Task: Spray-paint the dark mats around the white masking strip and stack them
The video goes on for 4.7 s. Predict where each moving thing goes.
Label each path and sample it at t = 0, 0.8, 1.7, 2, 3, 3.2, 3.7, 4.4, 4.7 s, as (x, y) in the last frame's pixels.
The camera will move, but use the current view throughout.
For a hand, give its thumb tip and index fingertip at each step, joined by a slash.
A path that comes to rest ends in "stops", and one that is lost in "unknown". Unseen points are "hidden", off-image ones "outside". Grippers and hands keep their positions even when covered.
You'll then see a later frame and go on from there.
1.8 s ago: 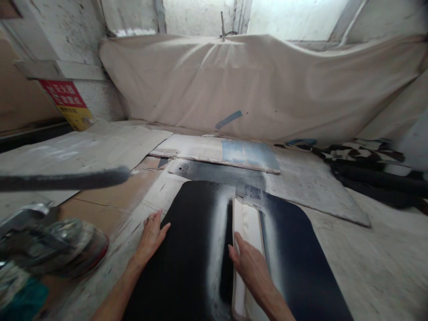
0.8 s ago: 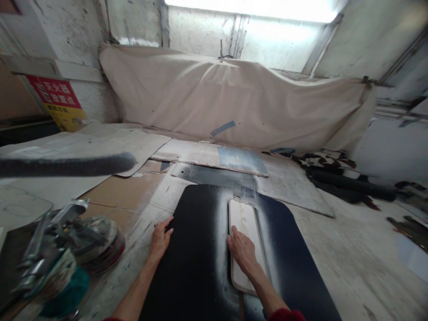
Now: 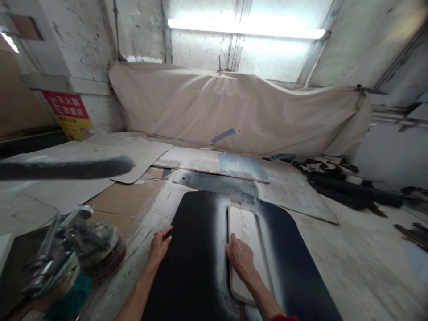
white masking strip: (245, 250) (246, 250) (242, 241) stops
black mat: (191, 252) (192, 256) (193, 235) stops
left hand: (169, 237)/(172, 227) (169, 236)/(175, 227) (224, 196)/(222, 191) (229, 194)/(226, 191) (231, 194)/(228, 191) (231, 193)/(228, 191) (239, 195)/(237, 191) (222, 199)/(220, 194) (232, 197)/(230, 191)
right hand: (232, 244)/(233, 236) (245, 255)/(234, 254) (251, 266)/(238, 247) (249, 236)/(241, 225) (235, 211)/(231, 208) (239, 215)/(231, 211) (246, 238)/(237, 231) (256, 224)/(251, 217) (240, 213)/(237, 207)

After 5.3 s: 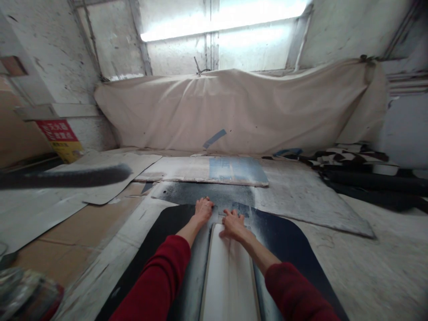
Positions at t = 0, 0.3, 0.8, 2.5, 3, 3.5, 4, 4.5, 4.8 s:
navy blue mat: (288, 263) (288, 263) (288, 263) (288, 263) (288, 263) (288, 263) (288, 263) (288, 263) outside
left hand: (216, 209)/(213, 206) (215, 208)/(212, 204) (217, 208)/(214, 204) (225, 208)/(222, 202) (223, 203)/(219, 199) (232, 172)/(228, 166) outside/(212, 310) outside outside
right hand: (222, 236)/(223, 227) (221, 233)/(221, 226) (220, 232)/(222, 224) outside/(222, 303) outside/(216, 293) outside/(219, 292) outside/(222, 305) outside outside

